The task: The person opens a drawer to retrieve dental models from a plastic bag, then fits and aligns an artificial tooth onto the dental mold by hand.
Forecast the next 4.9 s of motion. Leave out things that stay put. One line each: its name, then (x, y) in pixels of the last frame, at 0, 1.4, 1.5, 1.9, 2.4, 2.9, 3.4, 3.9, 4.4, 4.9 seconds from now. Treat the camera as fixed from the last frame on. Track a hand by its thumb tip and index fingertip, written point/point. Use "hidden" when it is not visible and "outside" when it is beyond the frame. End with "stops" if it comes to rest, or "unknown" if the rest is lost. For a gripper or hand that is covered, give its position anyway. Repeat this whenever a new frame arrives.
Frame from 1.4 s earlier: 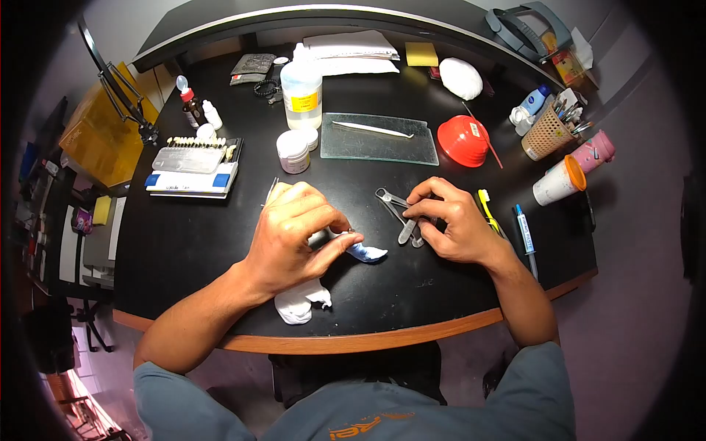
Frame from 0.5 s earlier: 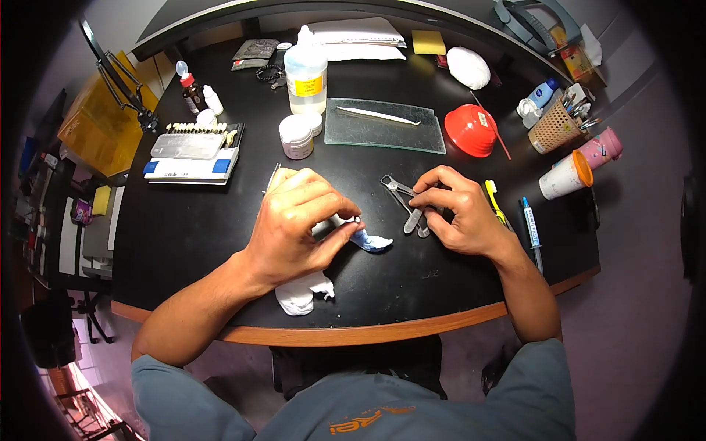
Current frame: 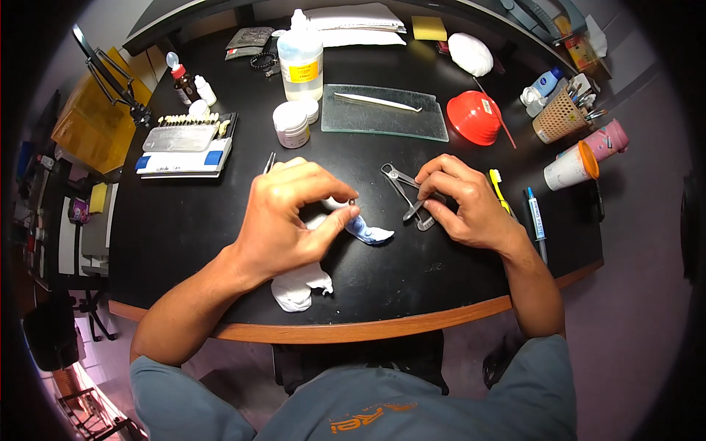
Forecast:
small artificial tooth: (352, 203) (372, 236) (372, 232) (364, 226) (354, 209) (351, 192) (339, 182) (327, 168) (308, 164) (312, 166)
metal scalpel: (421, 203) (429, 259) (431, 254) (420, 218) (429, 204) stops
black drawer with white interior: hidden hidden hidden hidden hidden hidden (587, 408) (552, 296) (543, 328) (536, 329)
left hand: (346, 210)/(346, 197) (361, 247)/(368, 232) (360, 243)/(367, 228) (356, 231)/(361, 222) (347, 214)/(346, 207) (341, 198)/(342, 189) (328, 185)/(334, 177) (320, 172)/(322, 164) (300, 168)/(302, 158) (303, 172)/(305, 161)
right hand: (431, 201)/(430, 196) (392, 249)/(392, 237) (403, 244)/(395, 233) (434, 221)/(418, 215) (522, 366)/(516, 370) unknown

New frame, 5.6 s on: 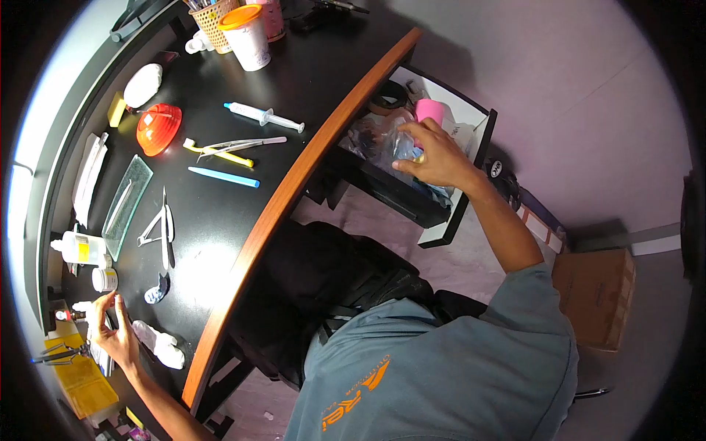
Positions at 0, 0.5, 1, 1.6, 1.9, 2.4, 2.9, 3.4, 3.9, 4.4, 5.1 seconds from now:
right hand: (402, 161)/(403, 130) (415, 127)/(418, 106) (410, 126)/(406, 128) (392, 165)/(394, 153) (400, 160)/(400, 151) (410, 158)/(402, 152) (386, 154)/(391, 142) (393, 141)/(398, 135) (400, 139)/(413, 141) (402, 135)/(407, 130) (392, 147)/(397, 144)

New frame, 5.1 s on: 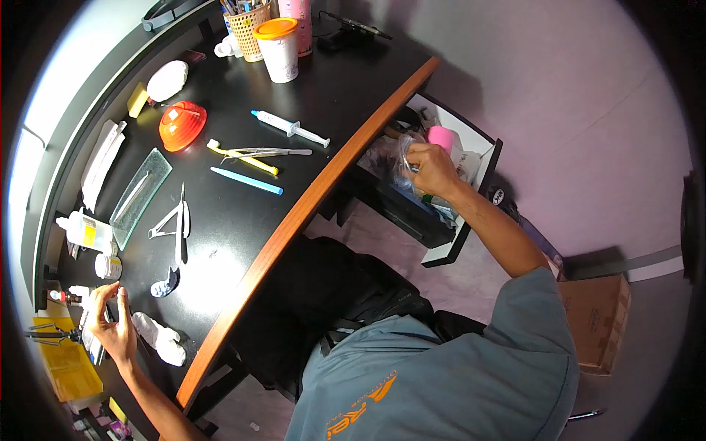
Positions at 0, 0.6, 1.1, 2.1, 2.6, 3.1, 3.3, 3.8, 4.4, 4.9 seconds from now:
small artificial tooth: (120, 286) (123, 285) (124, 285) (125, 286) (126, 284) (126, 285) (125, 283) (128, 281) (121, 288) (137, 287)
gray-green dental mold: hidden hidden hidden (440, 148) (450, 145) (449, 146) (435, 151) (163, 247) (124, 273) (140, 278)
left hand: (118, 292)/(116, 288) (120, 291)/(118, 289) (121, 291)/(119, 288) (124, 290)/(122, 288) (123, 289)/(121, 287) (124, 289)/(122, 287) (123, 288)/(121, 283) (131, 288)/(127, 277) (127, 295)/(114, 286) (143, 297)/(133, 284)
right hand: (406, 169)/(410, 167) (393, 180)/(405, 178) (422, 140)/(411, 140) (444, 154)/(449, 153) (458, 159)/(460, 148) (467, 155)/(464, 149) (457, 156)/(454, 151) (171, 239)/(172, 236) (120, 252)/(124, 255) (128, 258)/(133, 263)

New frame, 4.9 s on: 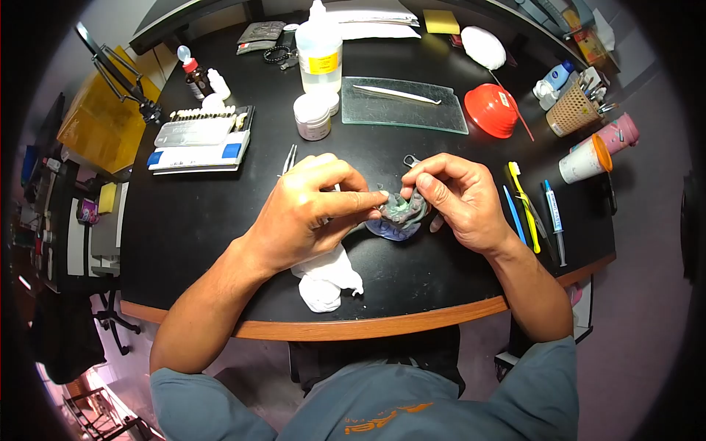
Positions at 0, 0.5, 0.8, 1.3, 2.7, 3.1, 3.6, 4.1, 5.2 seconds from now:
small artificial tooth: (381, 207) (385, 210) (385, 208) (385, 204) (380, 192) (386, 196) (389, 200) (388, 204) (386, 211)
gray-green dental mold: (403, 208) (409, 210) (409, 208) (406, 206) (401, 195) stops
left hand: (367, 217)/(386, 202) (367, 218)/(389, 202) (365, 215)/(388, 200) (375, 210)/(389, 197) (370, 200)/(377, 189) (375, 203)/(378, 193) (372, 208)/(380, 195) (373, 211)/(380, 200) (374, 217)/(384, 176)
right hand: (419, 177)/(405, 181) (423, 172)/(405, 179) (424, 170)/(407, 180) (426, 171)/(405, 174) (418, 204)/(409, 179) (396, 224)/(401, 192) (398, 227)/(403, 199) (394, 227)/(399, 199) (399, 228)/(408, 211)

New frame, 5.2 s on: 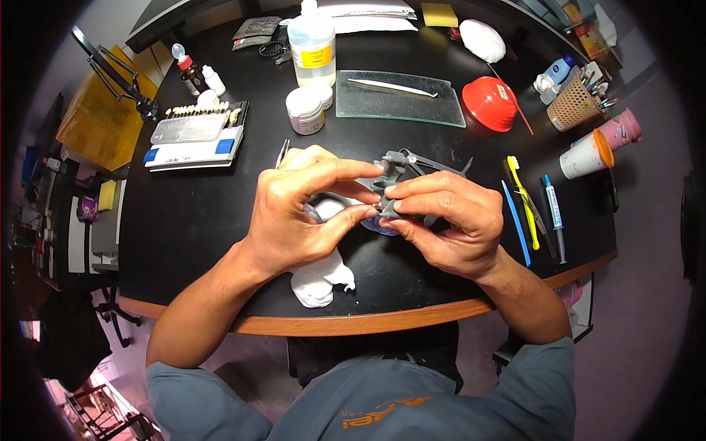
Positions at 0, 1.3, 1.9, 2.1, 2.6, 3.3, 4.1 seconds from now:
small artificial tooth: (377, 205) (363, 170) (362, 172) (363, 175) (361, 172) (373, 197) (377, 200)
gray-green dental mold: (389, 186) (384, 186) (382, 189) (382, 191) (381, 188) (402, 193) (406, 192)
left hand: (365, 212)/(375, 169) (353, 180)/(353, 167) (354, 184)/(355, 168) (353, 186)/(356, 171) (353, 183)/(354, 168) (364, 205)/(370, 191) (367, 210)/(372, 195)
right hand: (390, 223)/(398, 206) (396, 225)/(403, 213) (399, 226)/(403, 215) (397, 230)/(402, 218) (397, 226)/(407, 210) (438, 167)/(423, 162) (435, 160)/(419, 162)

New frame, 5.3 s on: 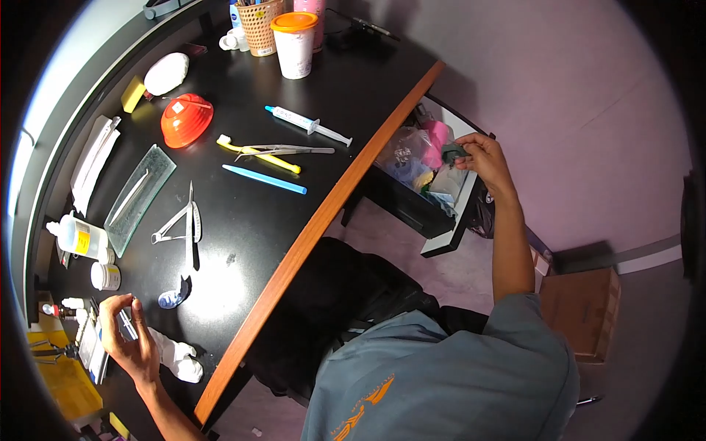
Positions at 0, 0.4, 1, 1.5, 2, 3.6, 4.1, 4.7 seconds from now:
gray-green dental mold: (452, 153) (431, 152) hidden hidden hidden hidden hidden hidden
right hand: (466, 143)/(457, 143) (445, 144)/(438, 141) (407, 161)/(406, 152) (428, 142)/(428, 137) (428, 134)/(430, 131) (427, 132)/(428, 128) (428, 139)/(429, 136) (419, 148)/(409, 135)

